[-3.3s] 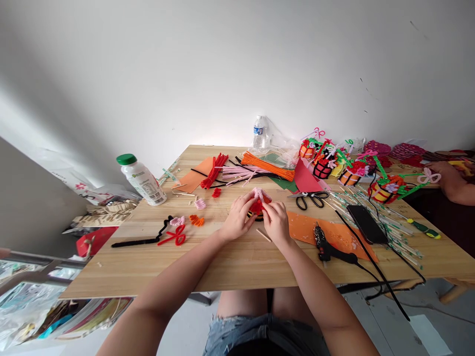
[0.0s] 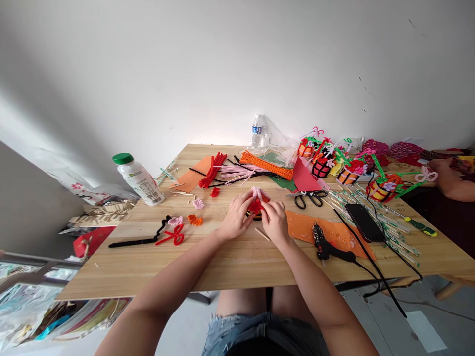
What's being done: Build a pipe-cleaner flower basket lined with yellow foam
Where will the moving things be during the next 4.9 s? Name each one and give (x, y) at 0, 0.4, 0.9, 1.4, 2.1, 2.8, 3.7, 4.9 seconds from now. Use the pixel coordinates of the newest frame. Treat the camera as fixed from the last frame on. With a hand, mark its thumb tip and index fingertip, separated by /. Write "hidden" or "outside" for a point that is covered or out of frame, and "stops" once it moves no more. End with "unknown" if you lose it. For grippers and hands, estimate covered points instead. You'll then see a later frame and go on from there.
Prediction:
left hand: (254, 214)/(257, 195) (254, 214)/(258, 196) (254, 214)/(257, 196) (254, 214)/(257, 195) (238, 206)/(241, 188) (240, 206)/(242, 191) (249, 208)/(253, 202) (252, 213)/(240, 191)
right hand: (264, 209)/(257, 200) (264, 209)/(258, 200) (264, 209)/(257, 200) (264, 209)/(258, 200) (265, 209)/(259, 200) (265, 209)/(259, 200) (265, 209)/(257, 203) (274, 210)/(268, 194)

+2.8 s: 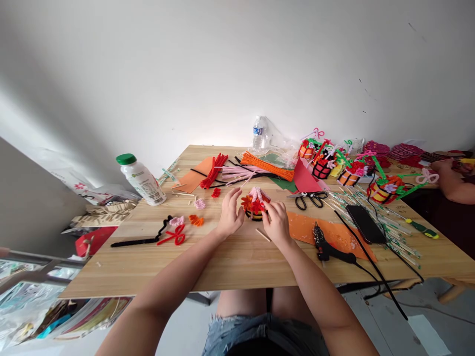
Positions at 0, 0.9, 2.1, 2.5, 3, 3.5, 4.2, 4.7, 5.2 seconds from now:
orange pipe-cleaner flower: (197, 220) (197, 220) (197, 220) (197, 220) (197, 220) (196, 218) (259, 215) (257, 221) (260, 236)
left hand: (241, 206)/(243, 192) (250, 209)/(253, 203) (253, 214)/(241, 192) (246, 205)/(242, 191) (243, 200)/(242, 190) (200, 220)/(194, 213) (262, 215)/(257, 220) (257, 219)/(257, 226) (257, 233)/(255, 244)
right hand: (265, 209)/(259, 201) (266, 210)/(257, 204) (275, 211)/(268, 195) (273, 210)/(266, 207) (275, 209)/(268, 207) (281, 207)/(273, 205) (264, 214)/(265, 214) (261, 219)/(259, 222) (261, 231)/(260, 236)

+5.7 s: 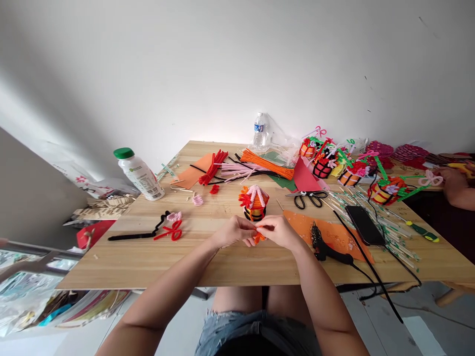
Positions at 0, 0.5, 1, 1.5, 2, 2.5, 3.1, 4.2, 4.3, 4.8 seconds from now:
orange pipe-cleaner flower: (258, 236) (257, 238) (257, 234) (258, 230) (258, 232) (255, 224) (255, 224) (291, 254) (290, 254) (259, 238)
black hot glue gun: (323, 247) (323, 247) (323, 247) (323, 247) (323, 247) (323, 247) (323, 247) (368, 229) (379, 225) (286, 213)
left hand: (261, 234)/(260, 238) (258, 238)/(257, 241) (254, 231)/(252, 232) (262, 230)/(256, 232) (260, 232)/(259, 238) (253, 220)/(249, 227) (256, 222)/(251, 225) (289, 255)/(291, 251) (289, 253)/(291, 250) (255, 238)/(256, 239)
right hand: (257, 229)/(254, 230) (257, 232)/(249, 227) (257, 227)/(256, 223) (257, 223)/(254, 225) (257, 225)/(253, 224) (256, 223)/(255, 220) (261, 224)/(258, 218) (363, 241)/(360, 228) (371, 235)/(364, 226) (284, 220)/(278, 224)

